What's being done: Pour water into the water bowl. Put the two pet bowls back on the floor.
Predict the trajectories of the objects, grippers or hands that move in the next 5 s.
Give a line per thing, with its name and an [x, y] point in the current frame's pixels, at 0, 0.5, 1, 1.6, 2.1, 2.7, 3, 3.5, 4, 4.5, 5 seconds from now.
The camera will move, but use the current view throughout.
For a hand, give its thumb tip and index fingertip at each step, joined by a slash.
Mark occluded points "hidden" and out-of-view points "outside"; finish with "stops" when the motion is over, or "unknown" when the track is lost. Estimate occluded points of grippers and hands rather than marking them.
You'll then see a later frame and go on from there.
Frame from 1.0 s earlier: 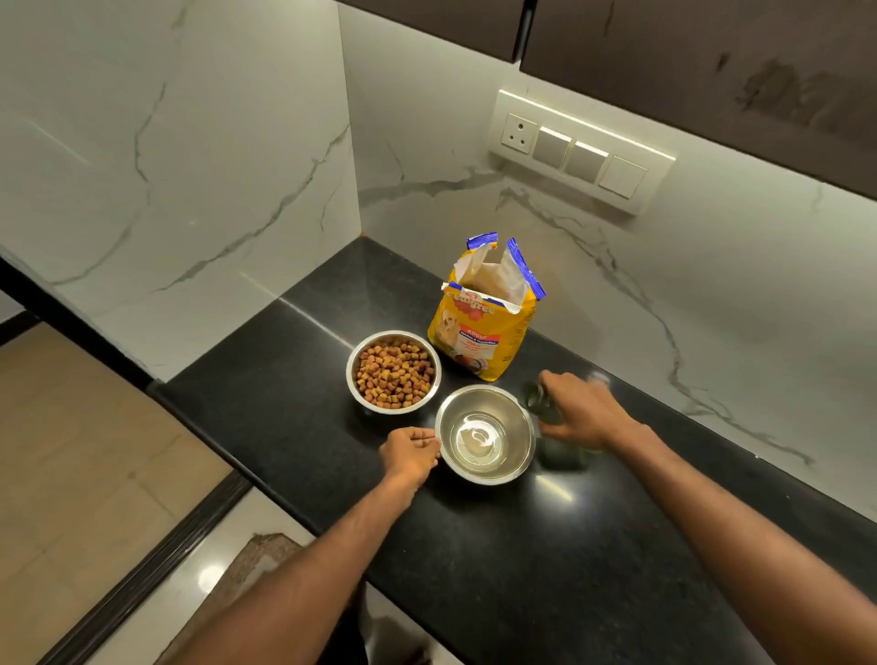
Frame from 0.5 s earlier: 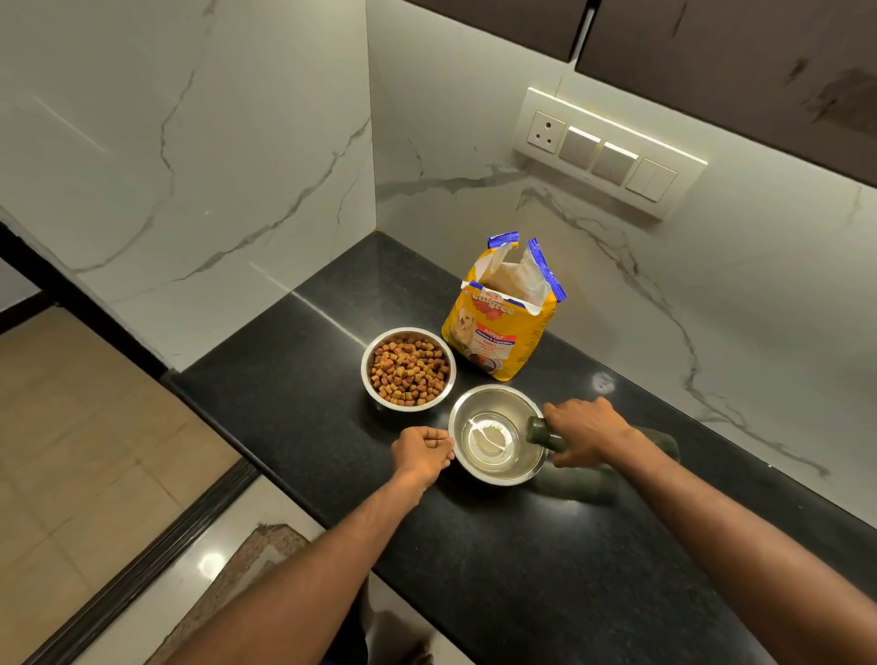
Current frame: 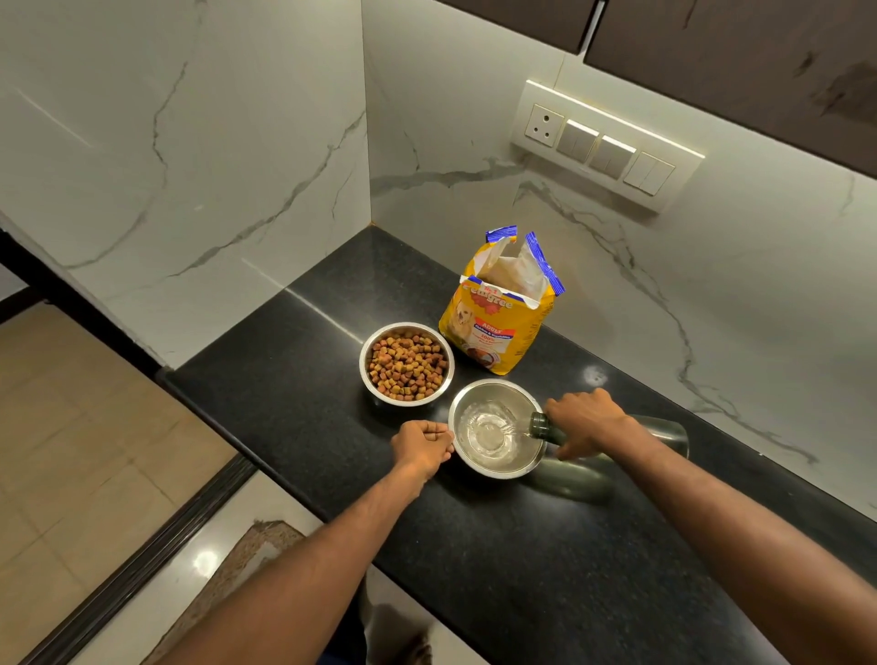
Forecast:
dark green water bottle: [617, 436] [626, 427] [609, 404] [588, 396] [570, 358] [575, 358] [575, 358] [575, 358] [575, 358] hidden hidden
steel water bowl: [497, 429] [497, 429] [497, 429] [497, 429] [497, 429] [497, 429] [497, 428] [490, 429] [370, 429] [101, 458] outside
steel bowl of kibble: [407, 365] [407, 365] [407, 365] [407, 365] [407, 365] [406, 363] [406, 365] [376, 380] [254, 420] outside outside
left hand: [448, 437]/[448, 431] [448, 437]/[448, 433] [449, 436]/[448, 433] [424, 409]/[432, 422] [375, 393]/[380, 404] [376, 380]/[382, 394] [376, 384]/[383, 384] [343, 404]/[352, 399] [221, 458]/[230, 450] outside outside
right hand: [556, 451]/[559, 414] [564, 454]/[564, 417] [549, 430]/[556, 409] [560, 371]/[583, 357] [558, 336]/[589, 335] [558, 394]/[570, 410] [535, 435]/[525, 463] [525, 443]/[507, 446] [406, 428]/[393, 436] [144, 438]/[127, 459] outside

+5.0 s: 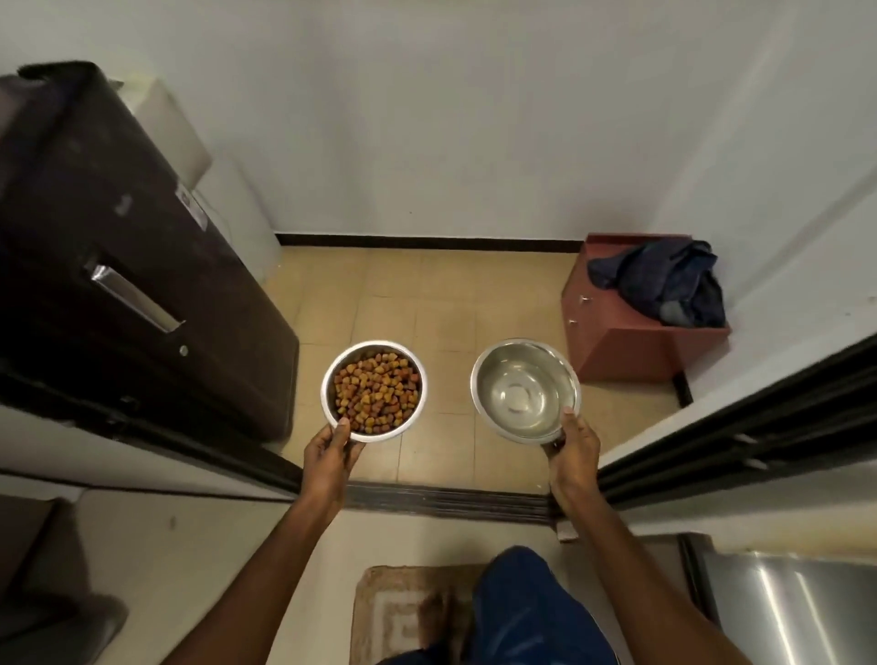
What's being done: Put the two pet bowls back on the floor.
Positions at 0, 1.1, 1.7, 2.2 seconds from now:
steel water bowl: [525, 391] [479, 319] [475, 345] [477, 352]
steel bowl of kibble: [374, 391] [418, 318] [422, 342] [423, 341]
left hand: [347, 425]/[354, 416] [407, 328]/[410, 333] [411, 350]/[413, 355] [412, 350]/[412, 361]
right hand: [563, 414]/[552, 408] [489, 329]/[486, 326] [484, 355]/[481, 352] [485, 361]/[483, 368]

